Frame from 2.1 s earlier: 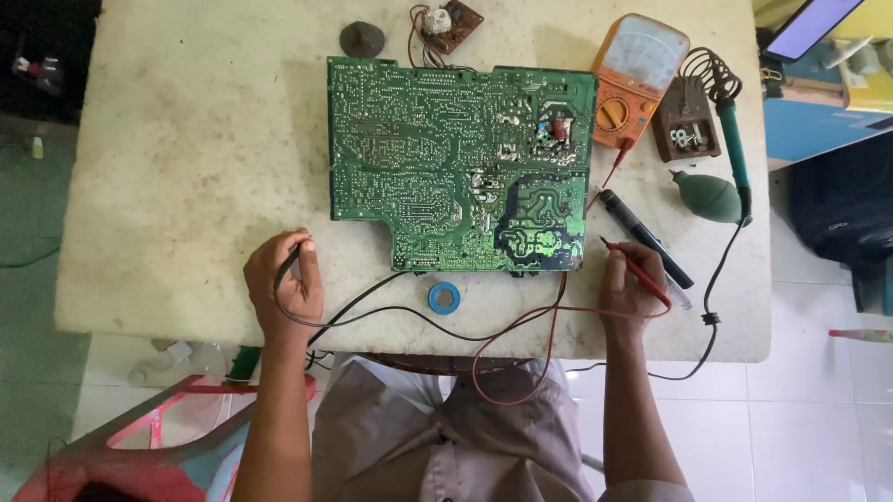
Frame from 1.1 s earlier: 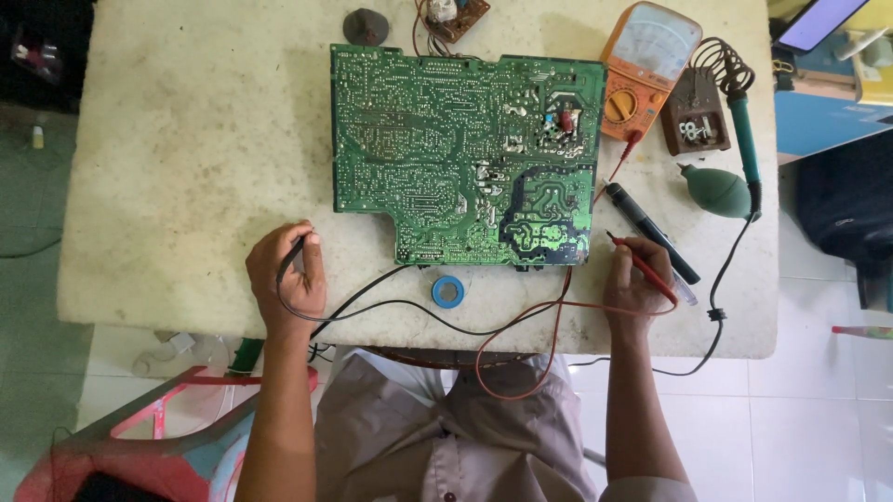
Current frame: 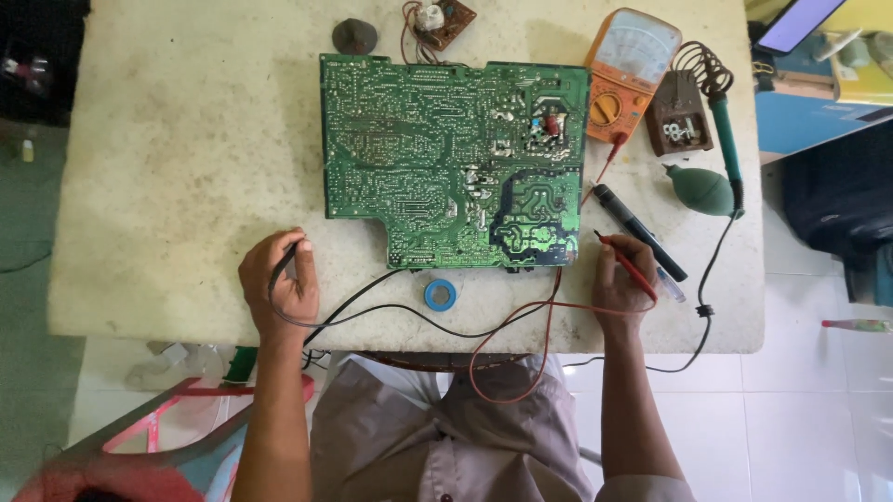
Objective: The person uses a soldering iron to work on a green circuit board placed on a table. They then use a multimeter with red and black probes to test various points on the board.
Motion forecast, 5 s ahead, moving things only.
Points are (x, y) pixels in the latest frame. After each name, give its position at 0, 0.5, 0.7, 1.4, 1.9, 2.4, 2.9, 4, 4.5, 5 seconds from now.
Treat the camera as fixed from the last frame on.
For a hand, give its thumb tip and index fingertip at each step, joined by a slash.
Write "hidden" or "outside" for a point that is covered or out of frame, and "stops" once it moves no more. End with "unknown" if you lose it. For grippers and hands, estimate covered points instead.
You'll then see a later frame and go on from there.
red multimeter probe: (631, 268) (601, 274) stops
teal soldering iron: (726, 132) (726, 132) (727, 130) (548, 257) (515, 258) (512, 253) (514, 255) (516, 259) (532, 258) (524, 264)
blue solder wire spool: (440, 294) (440, 294) (440, 294) (440, 294) (440, 294) (440, 294) (440, 294) (442, 294) (431, 293) (460, 263)
left hand: (304, 238)/(303, 238) (303, 239)/(303, 239) (303, 242)/(303, 238) (305, 239)/(302, 237) (305, 238)/(302, 236) (305, 236)/(303, 237) (305, 237)/(304, 237) (448, 290)/(441, 264) (454, 304)/(440, 269) (448, 260)/(454, 244)
right hand: (604, 248)/(610, 236) (735, 208)/(714, 199) (768, 151)/(752, 160) (546, 247)/(551, 241) (509, 248)/(511, 232) (508, 247)/(509, 232) (508, 245)/(507, 230) (511, 247)/(511, 233) (526, 267)/(520, 242) (484, 285)/(518, 253)

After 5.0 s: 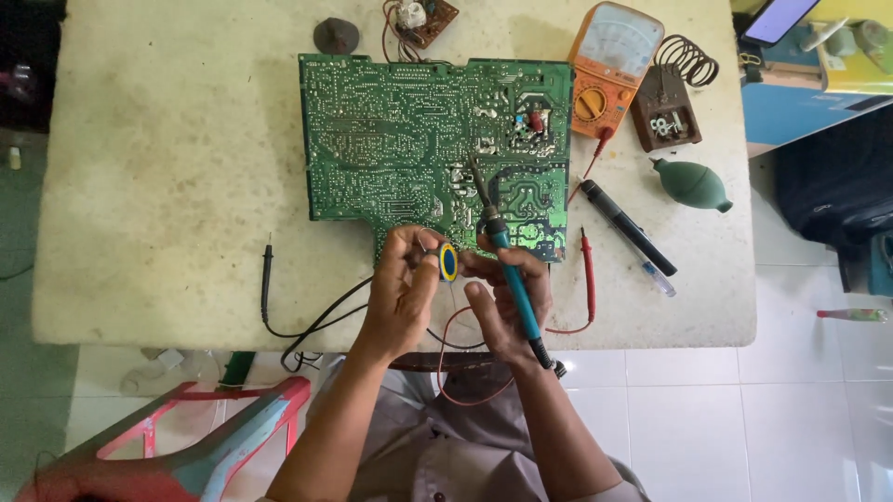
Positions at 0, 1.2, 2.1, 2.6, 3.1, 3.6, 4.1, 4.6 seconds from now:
teal soldering iron: (507, 262) (588, 307) (609, 292) (509, 351) (568, 283) (533, 308) (549, 290) (540, 281)
blue solder wire spool: (444, 262) (439, 285) (470, 356) (422, 245) (470, 331) (468, 289) (467, 328) (433, 327)
left hand: (430, 260)/(436, 244) (444, 298)/(442, 290) (470, 368)/(471, 361) (426, 265)/(411, 252) (448, 331)/(452, 310) (470, 318)/(456, 273) (481, 363)/(450, 293) (465, 328)/(469, 315)
right hand: (468, 284)/(501, 251) (510, 317)/(565, 307) (541, 299)/(608, 293) (474, 366)/(496, 353) (512, 295)/(564, 278) (476, 337)/(525, 305) (494, 337)/(547, 283) (486, 328)/(536, 269)

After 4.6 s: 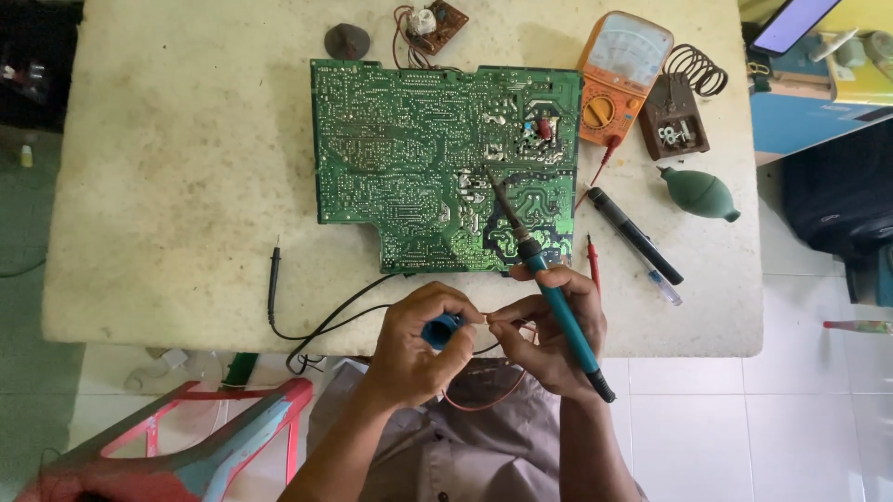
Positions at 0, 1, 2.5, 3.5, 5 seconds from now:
teal soldering iron: (548, 287) (513, 252) stops
blue solder wire spool: (441, 330) (392, 218) (399, 220) (408, 221) (413, 214)
left hand: (472, 332)/(477, 319) (412, 199)/(412, 202) (420, 203)/(419, 205) (429, 202)/(427, 205) (430, 194)/(430, 198)
right hand: (493, 333)/(545, 275) (514, 253)/(511, 234) (507, 247)/(502, 229) (522, 251)/(516, 234) (516, 243)/(510, 226)

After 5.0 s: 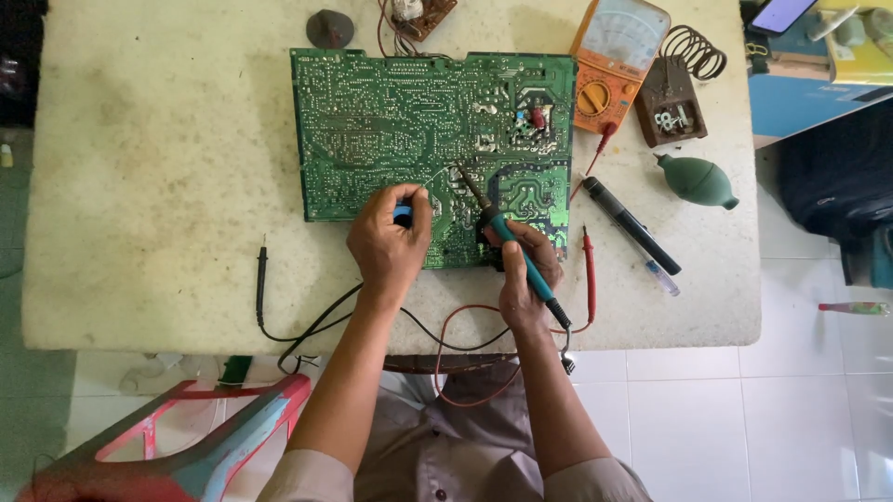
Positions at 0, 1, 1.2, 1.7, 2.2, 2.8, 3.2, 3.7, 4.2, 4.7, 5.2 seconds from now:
red multimeter probe: (590, 273) (590, 273) (590, 273) (590, 273) (590, 273) (590, 273) (590, 273) (595, 307) (600, 327) (534, 327) (502, 346)
black multimeter probe: (261, 282) (261, 282) (261, 282) (261, 282) (261, 282) (261, 282) (261, 282) (261, 282) (261, 282) (400, 335) (425, 396)
teal soldering iron: (511, 250) (611, 244) (770, 174) (754, 122) (716, 133) stops
blue solder wire spool: (403, 212) (361, 271) (344, 296) (365, 288) (366, 288) (339, 301) (302, 270) (228, 243) (246, 227) stops
left hand: (421, 191)/(421, 195) (384, 246)/(378, 245) (365, 271)/(359, 267) (381, 265)/(376, 263) (382, 264)/(377, 262) (350, 275)/(349, 277) (307, 244)/(309, 247) (245, 242)/(212, 223) (301, 340)/(279, 323) (385, 372)/(386, 364) (466, 404)/(487, 365)
right hand: (510, 240)/(505, 222) (615, 245)/(615, 232) (782, 175)/(772, 159) (758, 106)/(754, 112) (730, 114)/(695, 110) (629, 252)/(626, 235) (606, 301)/(611, 281) (607, 334)/(586, 294) (582, 312)/(579, 300) (520, 339)/(513, 308) (483, 358)/(487, 339)

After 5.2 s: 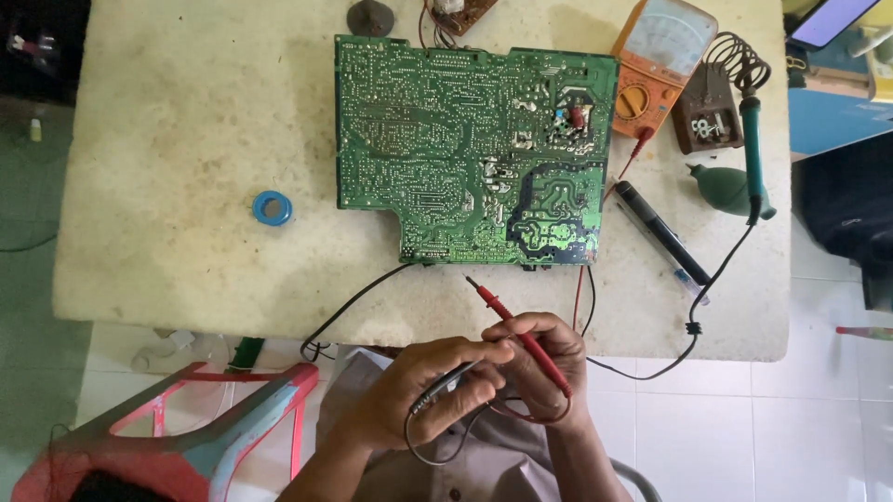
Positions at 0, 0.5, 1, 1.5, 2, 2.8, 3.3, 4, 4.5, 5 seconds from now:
red multimeter probe: (523, 337) (529, 257) (513, 256) stops
black multimeter probe: (446, 381) (426, 248) (430, 253) stops
left hand: (487, 391)/(510, 353) (446, 239)/(444, 210) (454, 232)/(450, 219) (454, 231)/(453, 218) (457, 231)/(454, 219) (458, 229)/(458, 220) (458, 230)/(458, 219) (464, 229)/(461, 215) stops
right hand: (504, 348)/(509, 330) (505, 236)/(509, 229) (486, 234)/(495, 237) stops

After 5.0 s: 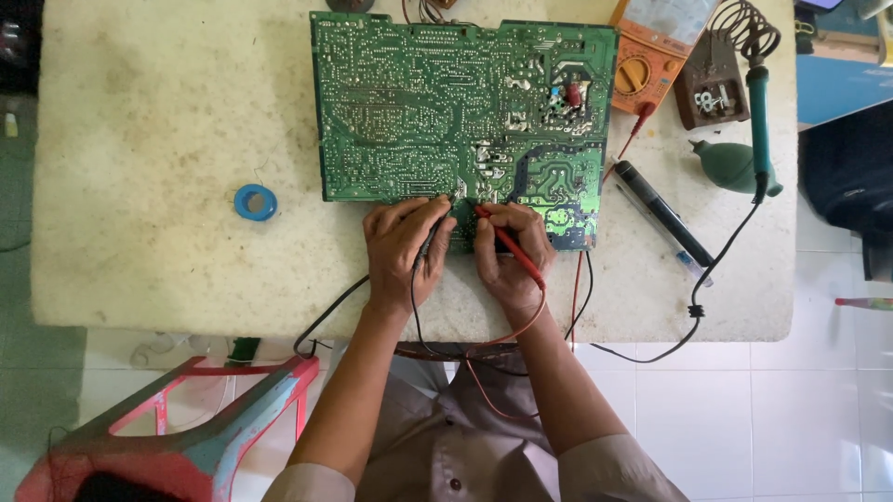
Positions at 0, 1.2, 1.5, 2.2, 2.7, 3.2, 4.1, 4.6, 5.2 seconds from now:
black multimeter probe: (427, 241) (425, 240) (425, 239) (424, 240) (423, 237) (424, 237) (425, 220) stops
left hand: (450, 218)/(448, 201) (450, 216)/(447, 199) (448, 216)/(446, 199) (448, 214)/(447, 200) (447, 214)/(445, 199) (446, 212)/(444, 196) (447, 194)/(440, 175) stops

